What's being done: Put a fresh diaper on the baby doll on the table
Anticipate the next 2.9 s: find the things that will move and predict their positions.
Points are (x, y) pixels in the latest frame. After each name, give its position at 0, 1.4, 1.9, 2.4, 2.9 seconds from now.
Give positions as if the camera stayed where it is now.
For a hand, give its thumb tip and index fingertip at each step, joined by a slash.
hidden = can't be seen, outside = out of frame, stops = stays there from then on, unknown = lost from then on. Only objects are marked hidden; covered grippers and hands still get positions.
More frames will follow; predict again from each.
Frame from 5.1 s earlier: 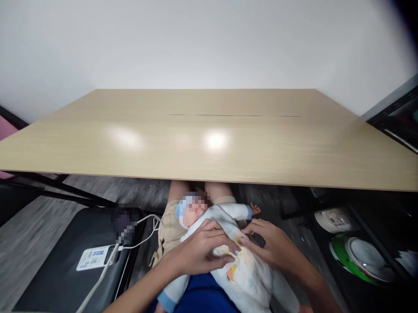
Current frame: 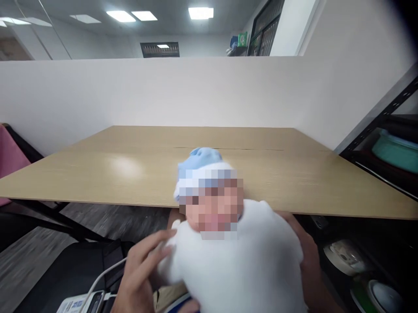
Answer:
baby doll in white outfit: (238, 274) (221, 194) (218, 164) (216, 147) (216, 144)

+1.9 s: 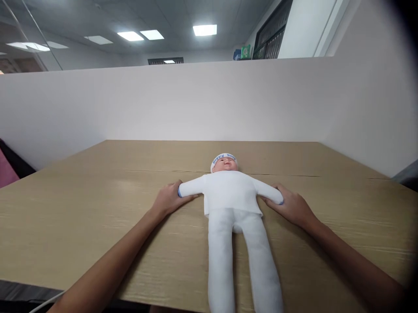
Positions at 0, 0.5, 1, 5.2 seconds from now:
baby doll in white outfit: (232, 200) (224, 167) (225, 161) (242, 189)
left hand: (196, 195)/(182, 192) (197, 171)/(189, 163) (195, 166)/(190, 161) outside
right hand: (265, 197)/(270, 194) (254, 172)/(258, 168) (251, 168)/(256, 164) outside

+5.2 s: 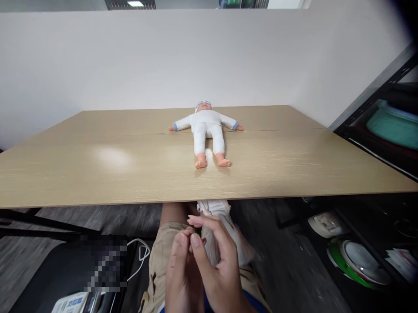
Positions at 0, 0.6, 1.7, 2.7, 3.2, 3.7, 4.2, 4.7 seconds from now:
white disposable diaper: (223, 228) (223, 228) (223, 228) (223, 228) (223, 237) (214, 217) (205, 193) (202, 184)
left hand: (188, 231)/(196, 226) (191, 236)/(198, 232) (198, 236)/(203, 238) (192, 229)/(194, 239) (222, 225)/(219, 228) (210, 213)/(209, 210) (206, 210)/(208, 213) (184, 164)/(188, 149)
right hand: (196, 235)/(189, 227) (206, 237)/(205, 239) (210, 235)/(203, 231) (239, 221)/(230, 219) unknown

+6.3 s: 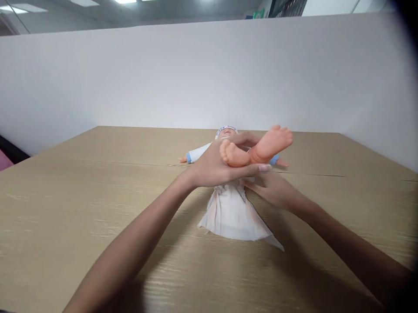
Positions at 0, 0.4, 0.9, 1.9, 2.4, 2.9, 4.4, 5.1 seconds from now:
baby doll in white outfit: (230, 157) (236, 165) (233, 166) (231, 161) (232, 171) stops
white disposable diaper: hidden (240, 218) (240, 218) (232, 169) (233, 186) (238, 192) (231, 193) (232, 189)
left hand: (272, 170)/(267, 155) (225, 213)/(240, 194) (194, 212)/(221, 210) (223, 146)/(221, 153) (218, 153)/(214, 157) (260, 184)/(253, 171) (223, 161)/(214, 175) (229, 191)/(223, 196)

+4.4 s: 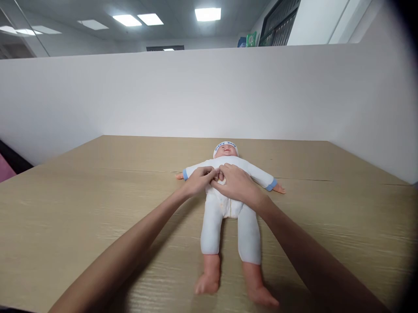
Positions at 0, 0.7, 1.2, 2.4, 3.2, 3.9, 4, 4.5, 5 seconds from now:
baby doll in white outfit: (228, 180) (228, 180) (228, 180) (228, 180) (228, 180) (232, 180) (231, 178) (310, 309) outside
white disposable diaper: (227, 197) (228, 192) (230, 194) (232, 197) (233, 198) (233, 196) (233, 196) outside outside
left hand: (220, 167)/(212, 180) (225, 194)/(220, 199) (230, 213)/(216, 213) (228, 215)/(222, 206) (227, 209)/(221, 202) (208, 180)/(202, 176) (206, 181)/(199, 167) (216, 310)/(199, 275) outside
right hand: (214, 177)/(223, 182) (233, 195)/(236, 196) (236, 216)/(241, 222) (240, 215)/(246, 212) (244, 211)/(249, 211) (263, 189)/(267, 182) (258, 183)/(265, 169) (312, 240)/(293, 216) outside

